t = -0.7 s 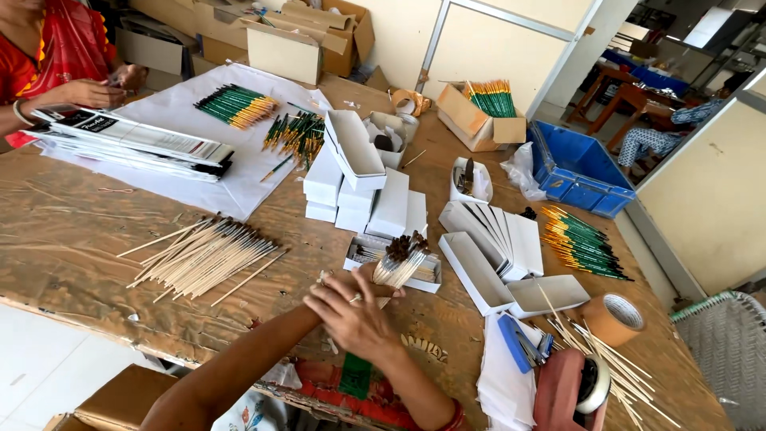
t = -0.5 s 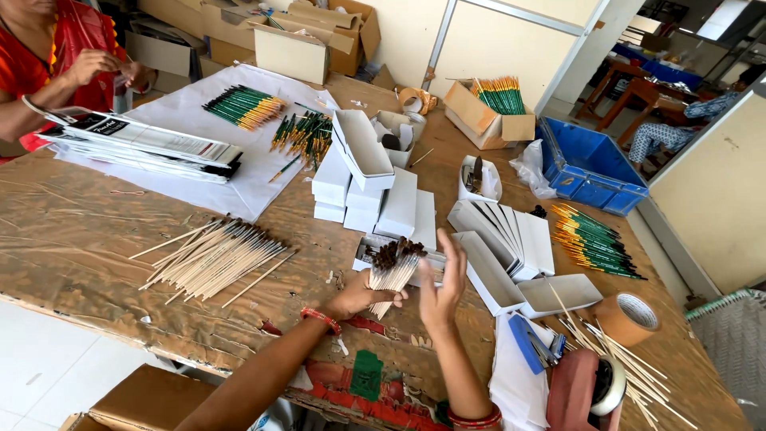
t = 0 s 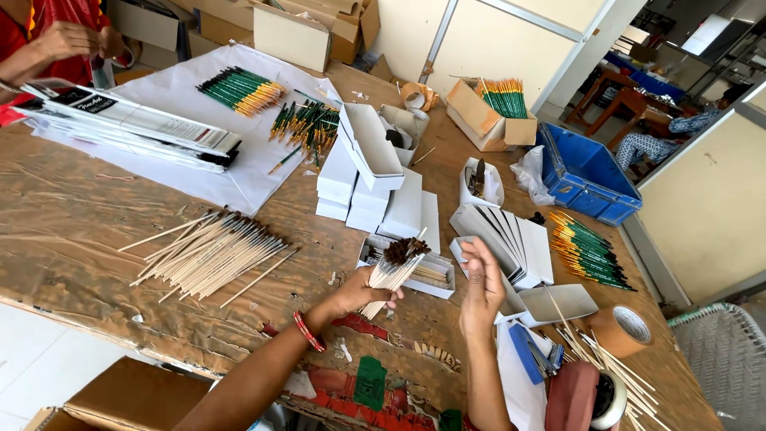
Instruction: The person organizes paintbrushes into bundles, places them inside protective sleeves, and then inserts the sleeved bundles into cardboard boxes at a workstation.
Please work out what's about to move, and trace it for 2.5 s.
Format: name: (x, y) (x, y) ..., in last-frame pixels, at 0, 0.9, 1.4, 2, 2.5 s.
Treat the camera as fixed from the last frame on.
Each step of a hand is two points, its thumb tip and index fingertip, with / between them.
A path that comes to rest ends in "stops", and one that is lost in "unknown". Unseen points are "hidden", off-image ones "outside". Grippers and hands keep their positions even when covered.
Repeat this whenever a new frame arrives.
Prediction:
bundle of wooden-handled paintbrushes: (391, 273) (376, 264) (386, 276) stops
left hand: (393, 294)/(402, 281) (388, 276)/(393, 267) (395, 296)/(396, 283) stops
right hand: (481, 261)/(476, 245) (417, 277)/(417, 259) (404, 278)/(401, 269) (427, 271)/(422, 261) (409, 279)/(411, 266)

